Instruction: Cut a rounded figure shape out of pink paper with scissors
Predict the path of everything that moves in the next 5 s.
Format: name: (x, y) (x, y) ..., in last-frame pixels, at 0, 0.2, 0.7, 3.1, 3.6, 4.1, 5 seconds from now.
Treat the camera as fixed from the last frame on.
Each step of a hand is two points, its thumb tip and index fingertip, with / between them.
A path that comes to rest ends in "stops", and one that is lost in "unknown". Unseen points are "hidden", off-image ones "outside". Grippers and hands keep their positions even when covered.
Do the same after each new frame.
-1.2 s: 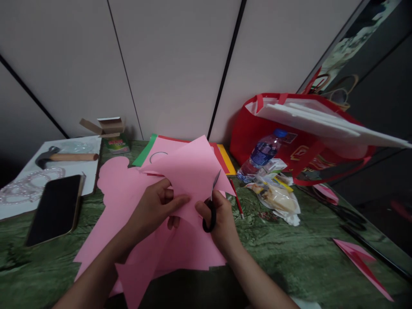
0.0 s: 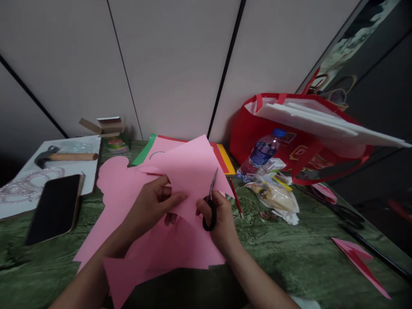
black-handled scissors: (210, 200) (210, 200) (209, 200) (207, 214) (192, 211) (187, 217) (201, 199)
pink paper sheet with cut-out holes: (182, 185) (182, 185) (181, 184) hidden (148, 193) (119, 199) hidden
right hand: (196, 200)/(202, 209) (196, 200)/(200, 210) (194, 201)/(198, 210) (198, 199)/(201, 217) (175, 215)/(179, 217) (179, 232)/(172, 216) (187, 202)/(190, 201)

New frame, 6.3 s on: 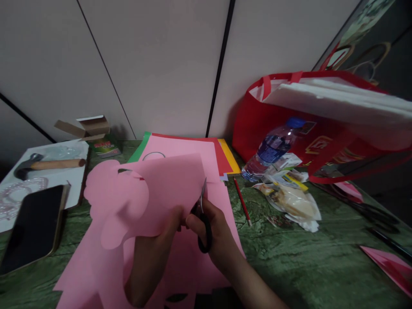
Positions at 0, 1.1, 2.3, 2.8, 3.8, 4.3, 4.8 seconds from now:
black-handled scissors: (201, 211) (201, 211) (202, 213) (201, 214) (201, 213) (199, 214) (195, 220)
pink paper sheet with cut-out holes: (154, 204) (153, 205) (151, 204) (151, 203) (150, 202) (148, 200) (144, 212)
left hand: (178, 208)/(175, 218) (178, 209)/(175, 223) (176, 206)/(173, 226) (174, 206)/(170, 226) (172, 205)/(168, 227) (169, 205)/(167, 232) (181, 225)/(180, 241)
right hand: (184, 215)/(188, 218) (183, 217)/(190, 221) (184, 217)/(192, 222) (183, 217)/(193, 223) (184, 216)/(192, 222) (182, 219)/(192, 226) (178, 227)/(185, 230)

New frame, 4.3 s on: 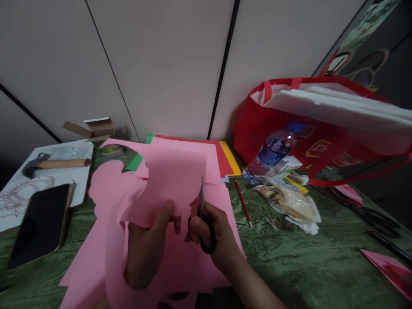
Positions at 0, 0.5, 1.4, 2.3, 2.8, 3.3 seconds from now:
pink paper sheet with cut-out holes: (153, 199) (150, 209) hidden (155, 200) stops
left hand: (173, 204)/(172, 229) (184, 223)/(184, 238) unknown
right hand: (186, 217)/(195, 225) (182, 225)/(188, 229) (183, 222)/(189, 219) stops

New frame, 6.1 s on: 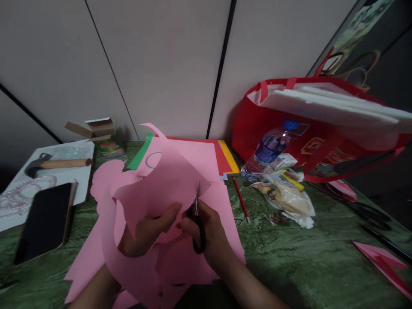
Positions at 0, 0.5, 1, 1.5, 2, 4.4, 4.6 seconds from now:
left hand: (179, 201)/(164, 232) (176, 201)/(164, 232) (174, 201)/(160, 230) (173, 199)/(160, 220) (171, 198)/(159, 214) (180, 205)/(169, 218) unknown
right hand: (178, 220)/(186, 218) (179, 221)/(185, 219) (178, 221)/(185, 222) (179, 221)/(187, 224) (179, 222)/(186, 226) (173, 226)/(188, 206) (173, 226)/(188, 208)

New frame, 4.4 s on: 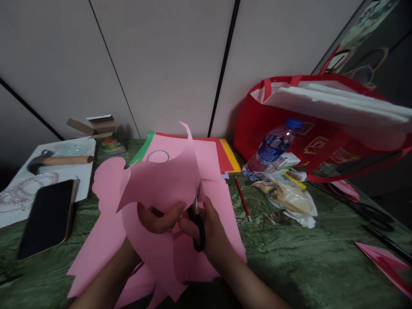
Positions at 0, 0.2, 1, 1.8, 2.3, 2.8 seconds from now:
right hand: (175, 224)/(190, 204) (175, 224)/(190, 206) (179, 214)/(188, 211) (179, 215)/(189, 211) (179, 215)/(190, 212) (180, 215)/(188, 209)

